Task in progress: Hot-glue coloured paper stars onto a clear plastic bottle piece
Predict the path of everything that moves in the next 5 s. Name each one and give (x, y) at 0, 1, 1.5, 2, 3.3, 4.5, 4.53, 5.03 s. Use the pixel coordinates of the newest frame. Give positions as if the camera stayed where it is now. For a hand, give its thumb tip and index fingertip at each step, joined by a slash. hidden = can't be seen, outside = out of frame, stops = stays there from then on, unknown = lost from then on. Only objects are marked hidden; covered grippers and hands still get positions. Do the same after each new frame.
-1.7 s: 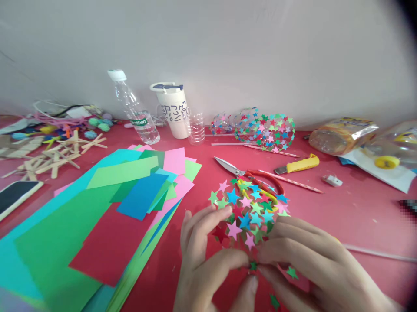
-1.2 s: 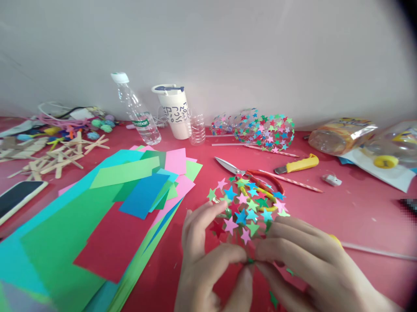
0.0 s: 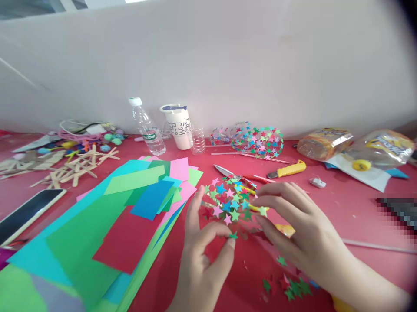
green paper star: (233, 236) (231, 226) stops
red paper star: hidden hidden hidden hidden hidden (298, 291) (300, 292) (288, 284)
left hand: (225, 235)/(231, 242) (217, 238)/(217, 227) outside (294, 306)/outside (268, 291)/(274, 286) (303, 295)/outside (302, 296)/outside (286, 285)/(281, 297)
right hand: (263, 216)/(253, 209) (304, 255)/(295, 252) (302, 286)/(308, 296) (320, 291)/(310, 295) (298, 294)/(299, 300) (319, 303)/(305, 305) (318, 298)/(306, 301) (314, 266)/(330, 281)

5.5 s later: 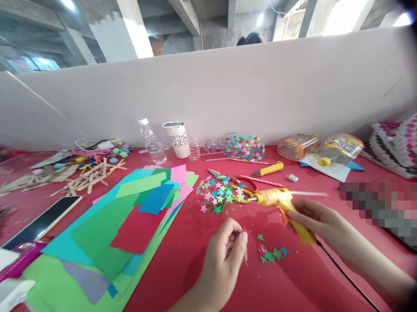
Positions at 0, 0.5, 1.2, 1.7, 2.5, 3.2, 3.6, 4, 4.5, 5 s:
yellow hot glue gun: (281, 201) (304, 218) (299, 237) (299, 236) (299, 237) (276, 227) (272, 224) stops
red paper star: (248, 232) (240, 226) (235, 225) (236, 223) (235, 224) (248, 235) (248, 235) (246, 237) (238, 211) (231, 213)
left hand: (246, 233)/(243, 249) (238, 228)/(237, 242) (234, 229)/(233, 243) (234, 229)/(233, 241) (233, 228)/(234, 242) (245, 235)/(246, 246) (243, 237)/(243, 246) (242, 235)/(244, 248) (225, 219)/(227, 205) (218, 218)/(228, 212)
right hand: (289, 212)/(289, 219) (294, 241)/(290, 241) (284, 245)/(285, 257) (282, 243)/(294, 265) (283, 244)/(293, 270) (280, 241)/(284, 247) (275, 237)/(273, 239) (255, 235)/(253, 241) (244, 213)/(244, 216) (238, 214)/(234, 220)

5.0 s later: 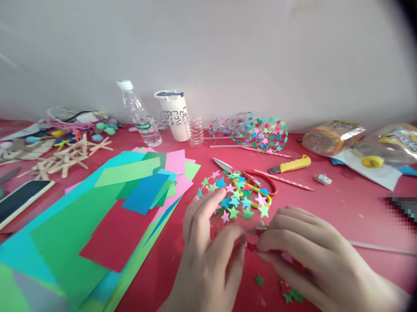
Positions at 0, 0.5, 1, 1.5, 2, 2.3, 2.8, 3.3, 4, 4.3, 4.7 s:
star-covered clear plastic bottle piece: (235, 201) (234, 202) (233, 201) (233, 201) (225, 196) (237, 199) (235, 200) (238, 201) (235, 201) (233, 202) (229, 199)
green paper star: hidden hidden hidden (229, 230) (218, 214) (226, 227) (226, 225) (225, 225) (224, 226) (223, 227) (219, 218)
red paper star: (251, 239) (249, 243) (248, 242) (249, 241) (246, 240) (243, 243) (245, 243) (242, 240) (238, 235) (236, 237) (231, 229)
left hand: (229, 239)/(245, 234) (231, 241)/(245, 237) (232, 240)/(247, 240) (232, 241)/(249, 241) (230, 240)/(241, 239) (232, 240)/(241, 250) (231, 238)/(239, 249) (231, 237)/(244, 217) (211, 223)/(207, 225) (187, 198)/(182, 208) (207, 207)/(202, 191)
right hand: (267, 248)/(260, 258) (266, 238)/(255, 250) (265, 250)/(255, 248) (264, 247)/(254, 247) (266, 241)/(255, 242) (272, 235)/(258, 229) (262, 213)/(250, 193) (262, 217)/(250, 196) (267, 218)/(255, 194) (270, 212)/(257, 193) (265, 187)/(260, 182)

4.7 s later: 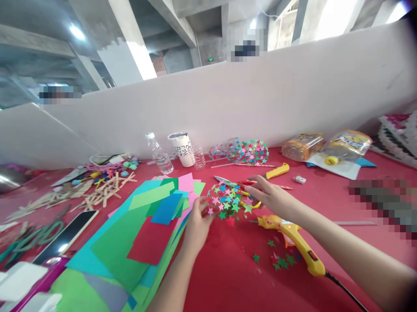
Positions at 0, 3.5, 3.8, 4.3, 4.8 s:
star-covered clear plastic bottle piece: (228, 202) (212, 217) (212, 213) (213, 207) (213, 209)
left hand: (213, 210)/(209, 200) (212, 220)/(210, 212) unknown
right hand: (246, 188)/(245, 186) (240, 208)/(235, 207) (250, 187)/(244, 185) (262, 209)/(233, 204) (257, 201)/(240, 194)

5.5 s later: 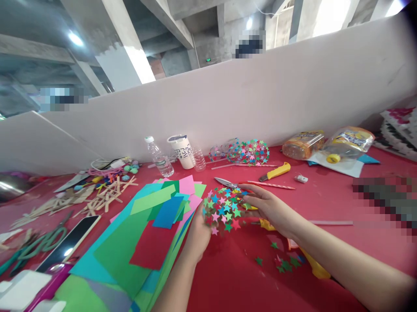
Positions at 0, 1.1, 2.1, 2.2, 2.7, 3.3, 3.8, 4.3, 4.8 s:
left hand: (219, 221)/(214, 202) (259, 254)/(254, 276) (260, 258)/(264, 264) (260, 257)/(264, 264) (265, 264)/(270, 265) (259, 262)/(266, 267) (268, 261)/(272, 259) (271, 253)/(270, 269) (272, 257)/(273, 271)
right hand: (242, 195)/(238, 187) (287, 238)/(281, 240) (280, 264)/(285, 275) (280, 265)/(282, 272) (277, 261)/(280, 265) (277, 262)/(287, 274) (279, 255)/(281, 261) (283, 256)/(279, 260) (283, 255)/(277, 257)

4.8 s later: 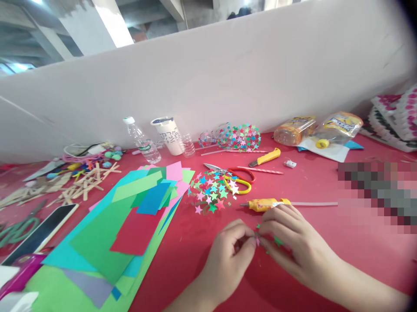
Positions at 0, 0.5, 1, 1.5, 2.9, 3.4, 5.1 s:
yellow hot glue gun: (274, 205) (274, 205) (274, 205) (276, 192) (308, 240) (308, 240) (278, 204)
pink paper star: (257, 240) (256, 241) (245, 231) (242, 229) (236, 223) (235, 223) (247, 230)
left hand: (255, 238)/(255, 252) (249, 240)/(250, 253) (238, 233)/(240, 247) (235, 231)/(236, 247) (231, 226)/(231, 244) (230, 226)/(232, 242) (242, 227)/(242, 244)
right hand: (266, 236)/(260, 239) (270, 221)/(282, 232) (280, 220)/(297, 228) (289, 210)/(283, 210) (283, 250)/(279, 233) (283, 251)/(279, 232) (279, 215)/(288, 226)

